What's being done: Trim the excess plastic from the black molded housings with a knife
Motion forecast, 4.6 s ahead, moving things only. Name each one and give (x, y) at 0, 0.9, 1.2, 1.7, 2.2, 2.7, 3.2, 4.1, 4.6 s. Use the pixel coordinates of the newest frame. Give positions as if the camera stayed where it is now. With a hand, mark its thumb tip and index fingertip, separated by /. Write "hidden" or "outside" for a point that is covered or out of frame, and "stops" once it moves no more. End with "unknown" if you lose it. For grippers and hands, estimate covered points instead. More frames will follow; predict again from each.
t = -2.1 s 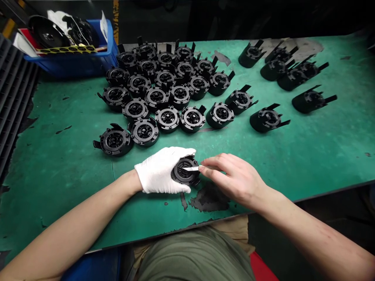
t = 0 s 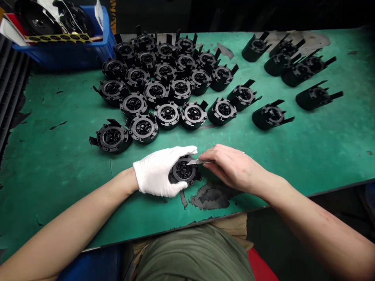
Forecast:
slim metal trimming knife: (202, 162) (194, 168) (194, 168) (199, 166) (195, 169) stops
right hand: (207, 165)/(200, 160) (203, 171)/(197, 167) (203, 172)/(198, 168) (207, 170)/(201, 167) (207, 169)/(199, 167) (208, 168)/(199, 165) (207, 169)/(198, 167) stops

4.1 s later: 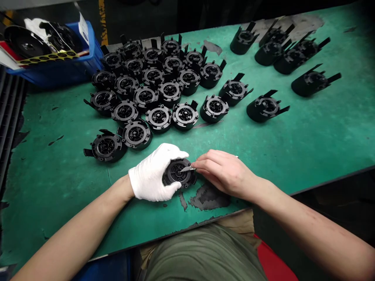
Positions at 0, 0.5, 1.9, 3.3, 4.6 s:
slim metal trimming knife: (190, 168) (190, 168) (190, 169) (195, 163) (191, 175)
left hand: (179, 181)/(188, 157) (179, 181)/(188, 157) (178, 182)/(188, 157) (189, 193)/(187, 150) (189, 187)/(190, 156)
right hand: (199, 170)/(194, 167) (200, 169)/(194, 167) (200, 171)/(194, 169) (211, 163)/(200, 162) (210, 176)/(197, 173)

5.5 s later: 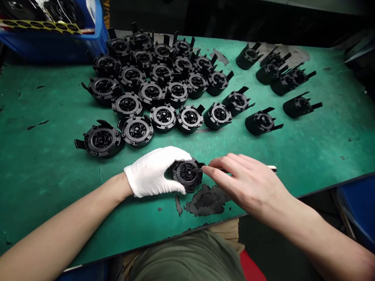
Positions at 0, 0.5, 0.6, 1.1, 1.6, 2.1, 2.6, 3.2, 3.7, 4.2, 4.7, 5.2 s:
black round molded plastic housing: (188, 174) (188, 174) (187, 174) (187, 174) (187, 174) (188, 174) (188, 173) (185, 173) (182, 170) (181, 192) (185, 195) (187, 195)
slim metal trimming knife: (200, 170) (199, 168) (199, 167) (206, 163) (206, 161) (208, 160) (207, 159) (233, 167) (237, 181) (229, 185) (210, 177) (202, 179)
left hand: (190, 194)/(193, 163) (189, 194)/(193, 161) (189, 193)/(193, 161) (188, 192)/(192, 160) (189, 192)/(192, 162) (189, 191)/(191, 166) (189, 191)/(192, 161) (175, 178)/(189, 155) (188, 195)/(186, 150) (179, 205)/(161, 172) (195, 213)/(186, 173) (200, 218)/(186, 176)

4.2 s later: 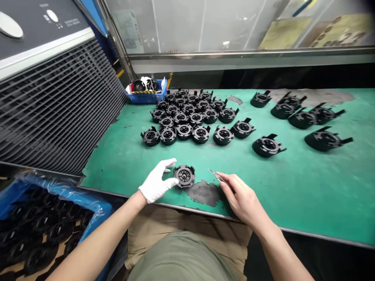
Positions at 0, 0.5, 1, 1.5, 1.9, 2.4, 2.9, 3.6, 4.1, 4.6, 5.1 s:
black round molded plastic housing: (185, 176) (187, 179) (188, 181) stops
slim metal trimming knife: (220, 178) (207, 170) (200, 170) (197, 170) (196, 168) (193, 167) (192, 166) (194, 167) (194, 167) (194, 165) (196, 169)
left hand: (181, 181)/(175, 160) (191, 194)/(191, 166) (194, 200)/(191, 168) (195, 199)/(191, 173) (195, 197)/(191, 172) (196, 195)/(190, 174) (196, 196)/(190, 175) (193, 194)/(190, 176) stops
right hand: (221, 184)/(215, 175) (212, 175)/(207, 170) (205, 170)/(201, 168) (205, 168)/(201, 168) (204, 165)/(200, 168) (201, 160)/(199, 165) (198, 159)/(196, 164) (202, 161)/(198, 164) (202, 160)/(197, 164) (200, 158)/(196, 164) (206, 165)/(205, 170)

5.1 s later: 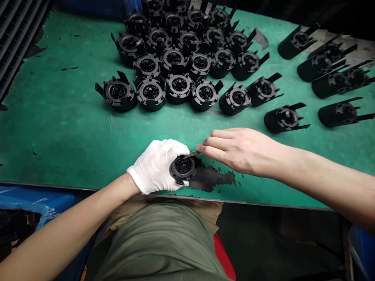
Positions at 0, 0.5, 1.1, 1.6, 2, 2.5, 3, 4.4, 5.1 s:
right hand: (212, 150)/(207, 155) (212, 150)/(204, 153) (210, 145)/(201, 150) (210, 158)/(205, 156) (207, 160)/(208, 157) (206, 157)/(208, 156) (210, 154)/(210, 152) (211, 154)/(211, 159) (210, 155)/(210, 160)

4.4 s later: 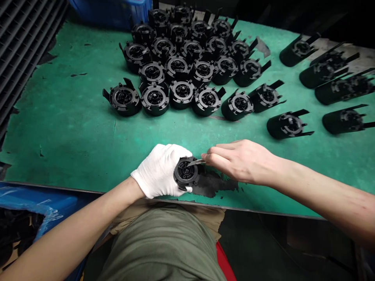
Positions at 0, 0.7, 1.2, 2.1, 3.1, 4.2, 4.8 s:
black round molded plastic housing: (187, 172) (186, 172) (188, 171) (187, 172) (187, 172) (187, 163) (186, 163)
slim metal trimming knife: (200, 162) (199, 162) (204, 159) (199, 156) (203, 163) (201, 169) (201, 169)
left hand: (193, 186)/(186, 166) (193, 185)/(185, 168) (192, 186)/(188, 160) (194, 184)/(191, 164) (190, 186)/(192, 161) (184, 187)/(194, 154) (187, 185)/(193, 158)
right hand: (214, 159)/(213, 164) (213, 160)/(213, 165) (211, 160)/(211, 158) (209, 148)/(203, 150) (216, 158)/(209, 159) (206, 175)/(204, 167) (215, 174)/(205, 168)

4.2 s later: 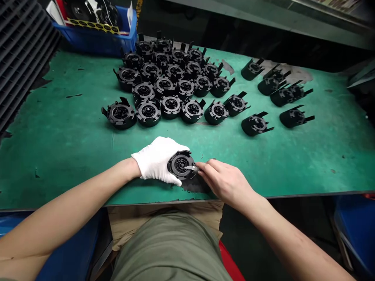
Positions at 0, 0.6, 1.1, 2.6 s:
right hand: (200, 171)/(197, 166) (207, 170)/(198, 166) stops

